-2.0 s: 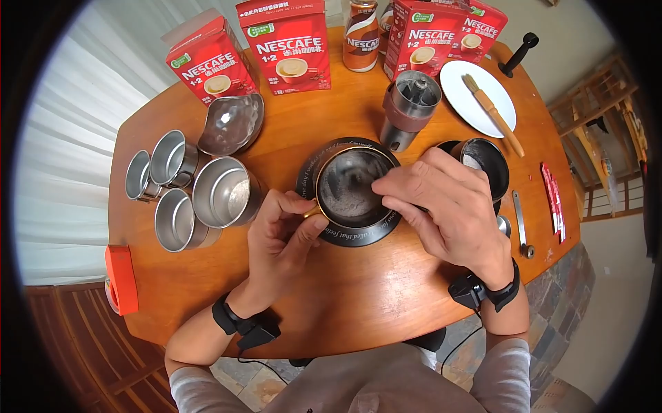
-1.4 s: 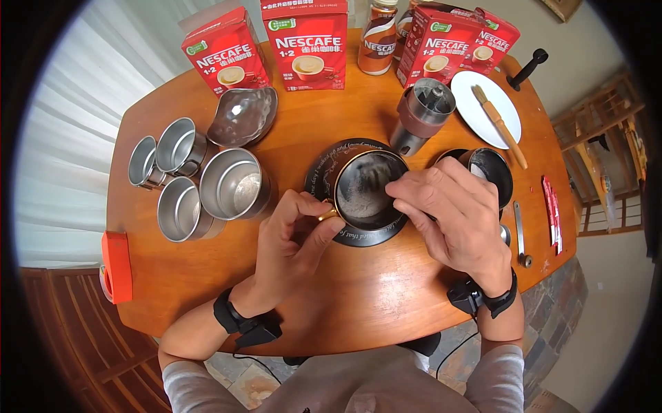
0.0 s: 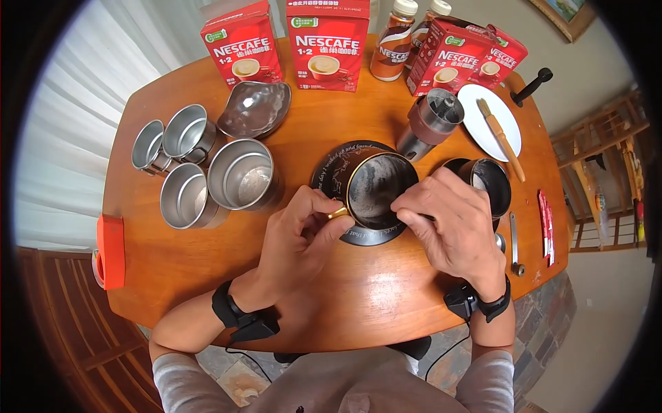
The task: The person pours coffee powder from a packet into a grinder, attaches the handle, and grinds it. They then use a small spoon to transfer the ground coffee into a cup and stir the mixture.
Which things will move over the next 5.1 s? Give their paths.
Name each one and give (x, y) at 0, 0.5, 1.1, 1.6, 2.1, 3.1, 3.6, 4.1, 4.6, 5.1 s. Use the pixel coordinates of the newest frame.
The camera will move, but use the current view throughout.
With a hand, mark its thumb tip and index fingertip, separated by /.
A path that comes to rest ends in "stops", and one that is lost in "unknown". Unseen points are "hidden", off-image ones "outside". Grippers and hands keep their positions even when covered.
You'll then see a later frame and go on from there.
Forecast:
black cup with gold rim and handle: (381, 190) (380, 190) (374, 182) (376, 179) (378, 180) (383, 177) (365, 189) stops
small gold spoon with black handle: (393, 205) (405, 193) (406, 176) (409, 174) (411, 171) (354, 127) (263, 146) (271, 144) (267, 149) (272, 149)
left hand: (342, 224)/(337, 209) (342, 223)/(335, 208) (339, 211)/(329, 203) (341, 211)/(329, 202) (341, 209)/(329, 202) (344, 208)/(326, 203) (342, 267)/(322, 255) (377, 338)/(357, 329) stops
right hand: (403, 211)/(409, 205) (415, 180)/(405, 191) (438, 154)/(411, 165) (444, 148)/(419, 162) (448, 142)/(425, 158) (406, 84)/(379, 105) (271, 107)/(272, 133) (284, 106)/(280, 133) (277, 120)/(275, 139) (282, 117)/(280, 140)

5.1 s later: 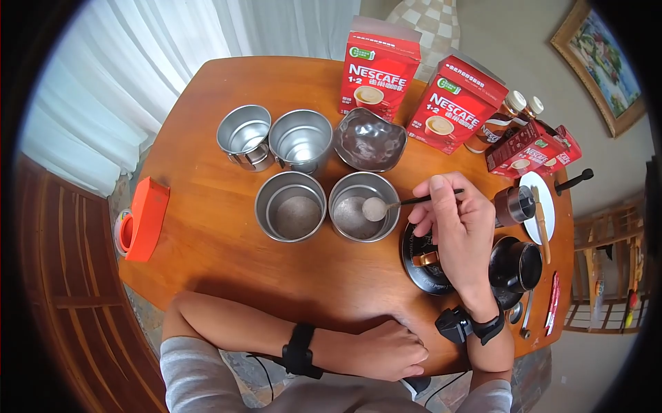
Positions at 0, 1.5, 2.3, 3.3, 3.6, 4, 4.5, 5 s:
small gold spoon with black handle: (412, 200) (525, 227) (489, 250) (500, 253) (494, 260) (494, 257) (487, 257) (487, 262)
left hand: (415, 372)/(400, 361) (429, 367)/(410, 358) (429, 258)/(421, 261) (430, 270)/(428, 265) stops
right hand: (435, 179)/(417, 194) (545, 216)/(530, 219) (488, 255)/(487, 247) (501, 262)/(503, 256) (496, 263)/(497, 259) (496, 261)/(496, 257) (490, 262)/(489, 256) (490, 262)/(489, 257)

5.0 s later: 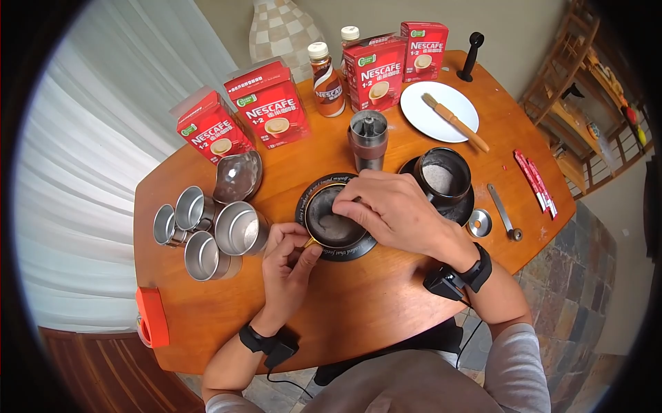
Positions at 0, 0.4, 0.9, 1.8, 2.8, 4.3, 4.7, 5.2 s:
small gold spoon with black handle: (339, 210) (336, 205) (339, 207) (343, 202) (344, 210) (352, 188) (357, 178) (329, 160)
left hand: (319, 245)/(316, 242) (318, 246)/(316, 243) (319, 247)/(316, 244) (319, 247)/(317, 245) (322, 248)/(318, 247) (317, 245)/(315, 244) (314, 243)/(305, 248) (409, 348)/(391, 343)
right hand: (340, 208)/(344, 203) (339, 204)/(340, 199) (340, 208)/(341, 201) (347, 203)/(358, 199) (349, 212)/(359, 207) (367, 156)/(358, 175) (378, 145)/(366, 163) (351, 120)/(341, 141)

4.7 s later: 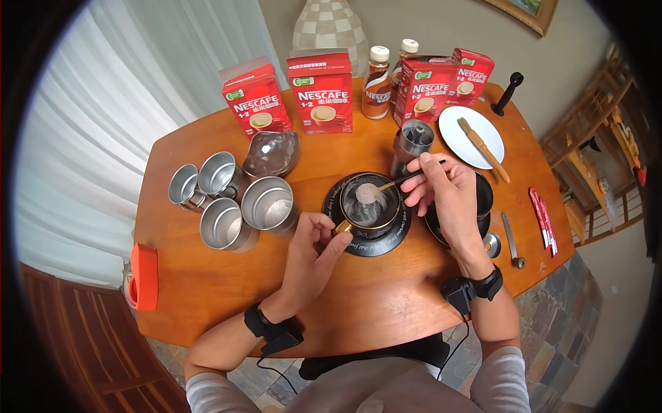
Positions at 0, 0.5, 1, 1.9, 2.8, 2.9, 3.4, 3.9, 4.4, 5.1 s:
small gold spoon with black handle: (399, 180) (382, 157) (293, 177) (295, 177) (270, 172) (266, 198) (266, 212) (264, 214) (267, 213) (397, 192)
left hand: (343, 233)/(333, 235) (414, 349)/(396, 342) (425, 353)/(401, 348) (423, 352)/(401, 347) (418, 348)/(403, 347) (418, 349)/(401, 346) (418, 348)/(399, 346) (423, 348)/(401, 343) stops
right hand: (426, 153)/(409, 168) (413, 125)/(396, 141) (301, 149)/(300, 166) (302, 148)/(301, 165) (279, 162)/(276, 163) (276, 186)/(279, 182) (274, 209)/(280, 206) (274, 211)/(279, 208) (275, 209)/(280, 204) (405, 183)/(406, 182)

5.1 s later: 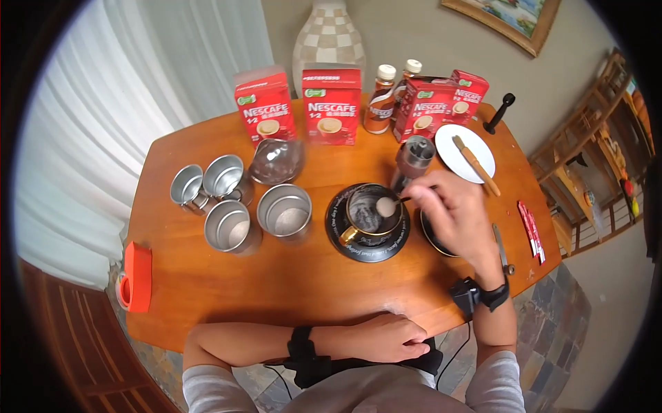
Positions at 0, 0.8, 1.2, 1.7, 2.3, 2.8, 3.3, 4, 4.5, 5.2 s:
small gold spoon with black handle: (404, 199) (395, 198) (384, 205) (386, 208) (387, 222) (394, 206) (387, 214) stops
left hand: (426, 350)/(400, 349) (353, 246)/(345, 236) (354, 234)/(351, 241) (353, 238)/(353, 241) stops
right hand: (413, 192)/(412, 191) (399, 203)/(404, 199) (390, 218)/(393, 211) (396, 220)/(396, 212) (397, 225)/(397, 221) (403, 210)/(405, 207) (397, 217)/(400, 214) stops

